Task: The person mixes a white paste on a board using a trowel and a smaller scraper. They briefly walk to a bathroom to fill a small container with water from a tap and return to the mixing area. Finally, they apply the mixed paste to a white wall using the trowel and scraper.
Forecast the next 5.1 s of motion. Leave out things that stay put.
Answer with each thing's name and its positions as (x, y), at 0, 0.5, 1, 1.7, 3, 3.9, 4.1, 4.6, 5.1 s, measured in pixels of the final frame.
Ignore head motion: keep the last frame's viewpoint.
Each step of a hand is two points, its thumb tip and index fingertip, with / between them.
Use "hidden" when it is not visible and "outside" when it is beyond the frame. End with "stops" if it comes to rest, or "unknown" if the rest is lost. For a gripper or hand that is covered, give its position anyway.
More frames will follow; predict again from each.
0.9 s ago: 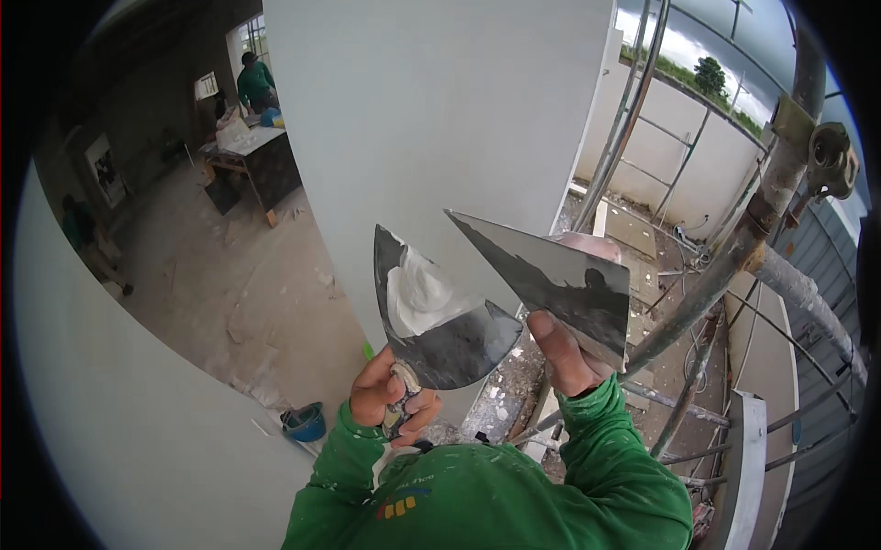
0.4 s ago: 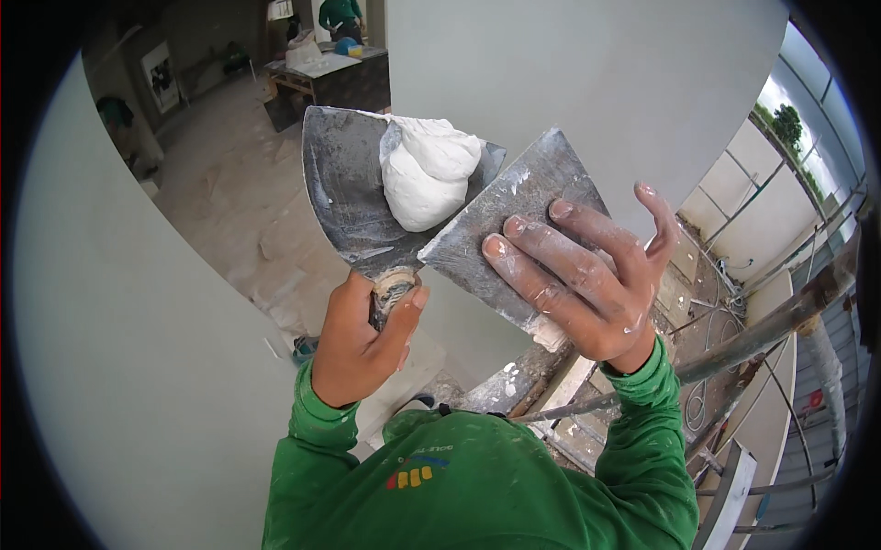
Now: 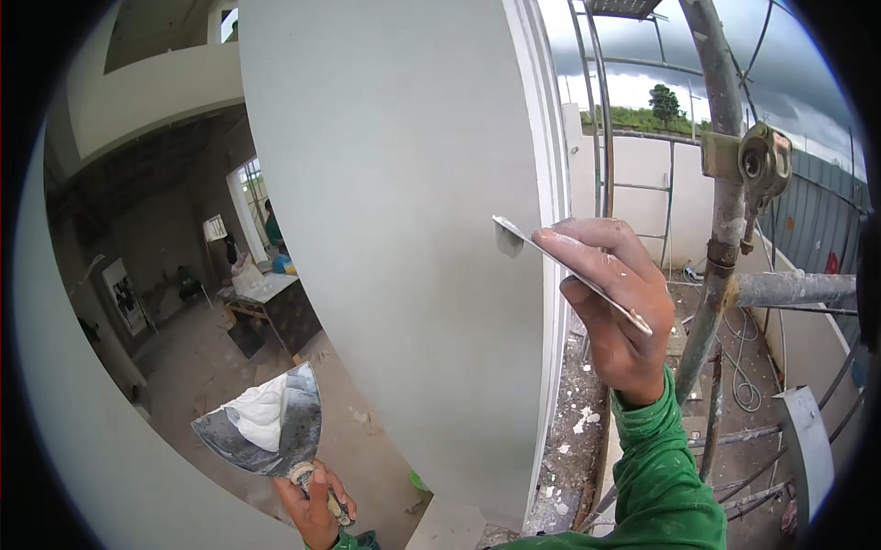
wide putty knife with handle: (273, 433) (290, 445) (287, 463) (311, 435) (434, 457) (287, 420) (272, 414) (254, 425) (295, 405)
flat rectangular metal scraper: (564, 269) outside outside outside (544, 412) (656, 0) outside outside outside
left hand: (314, 471)/(302, 460) (330, 486)/(321, 485) (328, 503)/(321, 503) (345, 485)/(343, 480) (405, 511)/(422, 463) (329, 474)/(323, 473) (315, 467)/(305, 467) (300, 471)/(295, 475) (327, 453)/(323, 456)
right hand: (556, 290)/(541, 233) outside outside outside (562, 442)/(531, 406) (673, 31)/outside outside outside (533, 16)/outside

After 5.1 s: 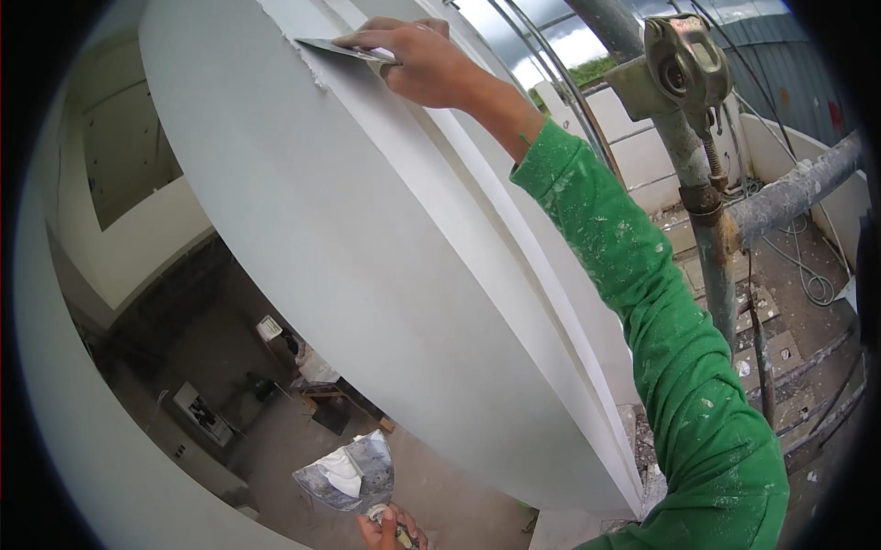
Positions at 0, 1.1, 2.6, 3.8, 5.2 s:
wide putty knife with handle: (351, 476) (362, 485) (410, 482) (417, 494) (399, 499)
flat rectangular metal scraper: (344, 52) (322, 24) (394, 124) outside hidden
left hand: (388, 509)/(387, 512) (398, 521)/(393, 520) (434, 522)/(431, 517) (436, 521)/(432, 514) (428, 535)/(428, 530)
right hand: (392, 64)/(348, 48) (358, 27)/(313, 21) (459, 141)/(380, 114) outside outside

